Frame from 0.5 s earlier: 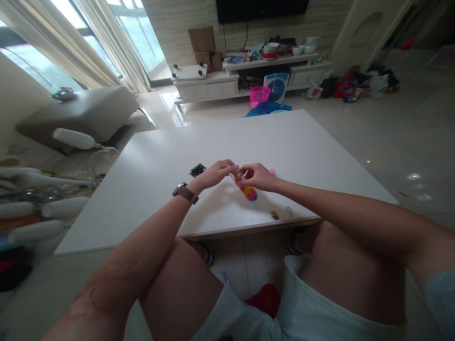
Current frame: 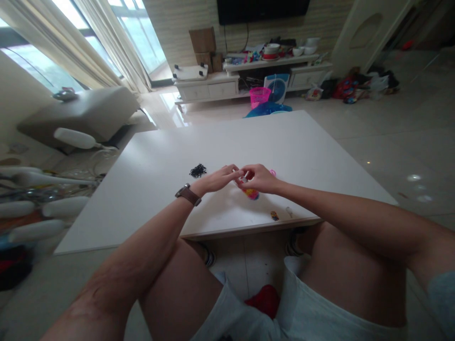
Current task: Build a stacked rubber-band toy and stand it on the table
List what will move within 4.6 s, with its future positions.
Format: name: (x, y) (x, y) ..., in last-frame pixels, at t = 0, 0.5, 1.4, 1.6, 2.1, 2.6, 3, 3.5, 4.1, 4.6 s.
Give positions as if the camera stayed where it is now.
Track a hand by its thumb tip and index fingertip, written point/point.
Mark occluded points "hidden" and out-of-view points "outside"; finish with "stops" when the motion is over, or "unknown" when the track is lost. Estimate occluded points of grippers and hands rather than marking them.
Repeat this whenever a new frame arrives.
clear jar of colorful rubber bands: (249, 189) (245, 193) (246, 192) (246, 195) (245, 196) (243, 183) (241, 184) (245, 183) (244, 174) (242, 176)
bunch of black rubber bands: (198, 170) (198, 170) (198, 170) (198, 170) (198, 170) (198, 170) (200, 169) (203, 169) (217, 174) (225, 175)
left hand: (243, 172)/(241, 178) (240, 168)/(240, 177) (238, 166)/(240, 172) (245, 172)/(245, 179) (236, 172)/(237, 180) (193, 166)/(191, 162) (203, 173)/(203, 167) (202, 168)/(204, 167) (222, 173)/(223, 172) (229, 177)/(228, 171)
right hand: (239, 186)/(238, 180) (236, 187)/(235, 179) (237, 185)/(237, 179) (237, 188)/(238, 181) (235, 189)/(235, 181) (241, 181)/(240, 172) (239, 183)/(237, 175) (243, 180)/(240, 172) (242, 179)/(237, 170) (239, 181)/(235, 174)

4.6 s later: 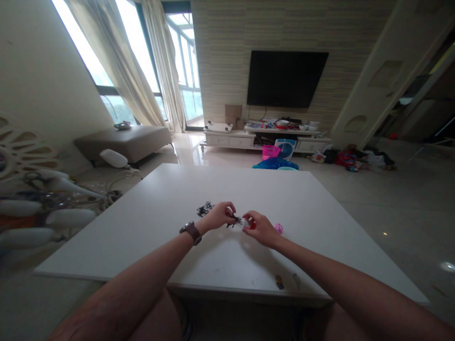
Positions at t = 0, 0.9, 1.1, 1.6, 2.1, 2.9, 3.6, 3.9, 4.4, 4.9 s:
bunch of black rubber bands: (235, 220) (241, 220) (243, 220) (244, 220) (243, 223) (244, 220) hidden hidden hidden hidden
left hand: (236, 222)/(236, 216) (241, 218)/(240, 218) (241, 219)/(241, 218) (244, 218)/(241, 218) (243, 219)/(240, 216) (238, 211)/(239, 208) (246, 219)/(249, 214) (249, 223)/(255, 218) (242, 212)/(245, 208) (247, 219)/(252, 212)

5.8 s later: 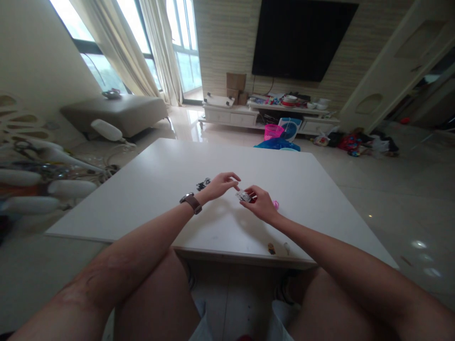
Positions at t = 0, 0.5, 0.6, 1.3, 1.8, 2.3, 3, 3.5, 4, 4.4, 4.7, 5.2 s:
bunch of black rubber bands: hidden hidden hidden (205, 185) (204, 185) (212, 184) (236, 198) stops
left hand: (239, 184)/(241, 183) (242, 189)/(246, 187) (241, 187)/(244, 185) (202, 192)/(201, 182) (204, 190)/(201, 190) (216, 188)/(212, 190) (233, 200)/(234, 202) (236, 199)/(235, 197) (237, 197)/(237, 193) stops

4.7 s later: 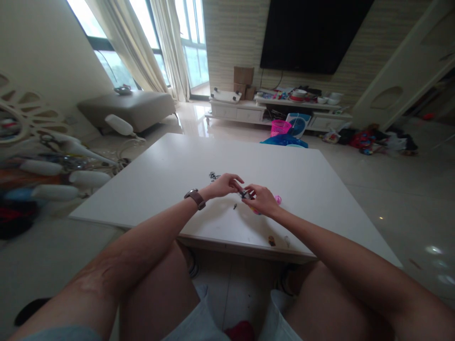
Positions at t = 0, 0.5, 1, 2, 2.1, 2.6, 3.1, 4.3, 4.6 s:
black rubber band: (235, 207) (235, 207) (235, 207) (235, 207) (235, 207) (235, 207) (235, 208) (244, 189) hidden
left hand: (240, 193)/(244, 186) (241, 191)/(241, 186) (243, 191)/(244, 188) (248, 197)/(253, 186) (248, 196)/(253, 185) (242, 186)/(244, 181) (235, 208)/(234, 207) (242, 188)/(244, 188) (242, 187)/(243, 189)

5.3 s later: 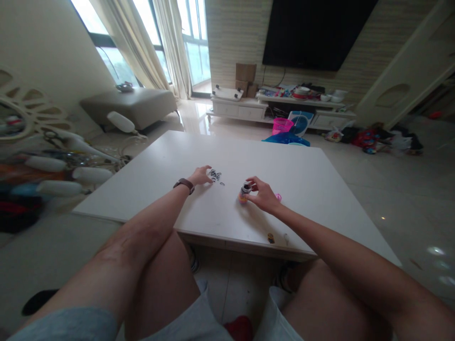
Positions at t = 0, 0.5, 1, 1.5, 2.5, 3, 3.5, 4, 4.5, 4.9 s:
bunch of black rubber bands: (215, 175) (217, 175) (216, 177) (215, 179) (239, 183) (239, 183) hidden hidden hidden hidden
left hand: (213, 183)/(211, 169) (215, 180)/(216, 174) (216, 181)/(216, 180) (214, 179)/(214, 180) (237, 183)/(241, 184) (238, 182)/(242, 184) (235, 187)/(239, 190) (246, 191)/(241, 195) (246, 186)/(243, 186) (227, 223)/(231, 222)

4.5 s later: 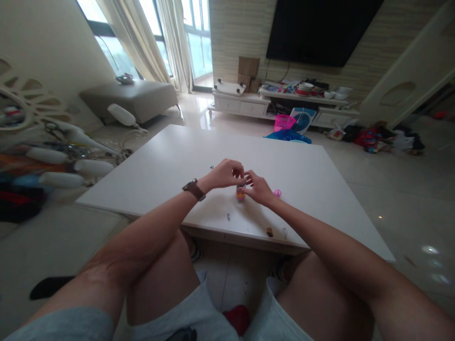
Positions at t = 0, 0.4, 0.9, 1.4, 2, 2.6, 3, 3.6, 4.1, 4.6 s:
clear jar of colorful rubber bands: (240, 192) (241, 191) (241, 190) (241, 190) (240, 190) (241, 190) (241, 189) (242, 190) (241, 189) (249, 184)
black rubber band: (228, 216) (228, 217) (233, 186) hidden hidden hidden hidden hidden hidden hidden
small bunch of black rubber bands: hidden (219, 173) (219, 173) (219, 173) (219, 173) (222, 175) (223, 175) (222, 176) (225, 174) (235, 166)
left hand: (246, 181)/(243, 181) (227, 217)/(231, 217) (236, 186)/(236, 187) (239, 177)/(242, 177) (215, 183)/(214, 168) (217, 177)/(223, 168) (219, 181)/(227, 172) (217, 179)/(220, 174) (222, 181)/(226, 176) (235, 169)/(236, 165)

